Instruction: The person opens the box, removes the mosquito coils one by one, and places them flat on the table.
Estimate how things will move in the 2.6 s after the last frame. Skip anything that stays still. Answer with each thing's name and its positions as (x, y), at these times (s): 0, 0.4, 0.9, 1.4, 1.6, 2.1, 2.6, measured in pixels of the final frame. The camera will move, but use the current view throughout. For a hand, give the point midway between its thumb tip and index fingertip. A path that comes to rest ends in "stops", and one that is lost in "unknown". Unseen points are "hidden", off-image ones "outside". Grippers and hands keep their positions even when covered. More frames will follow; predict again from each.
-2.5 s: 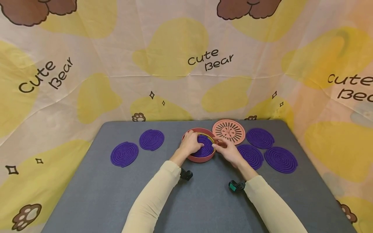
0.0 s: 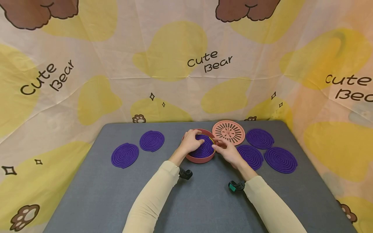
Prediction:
purple spiral mosquito coil: (201, 146) (201, 146) (201, 146) (201, 145) (200, 144) (193, 140) (175, 146)
left hand: (201, 136) (201, 136) (200, 136) (201, 136) (199, 134) (191, 130) (172, 135)

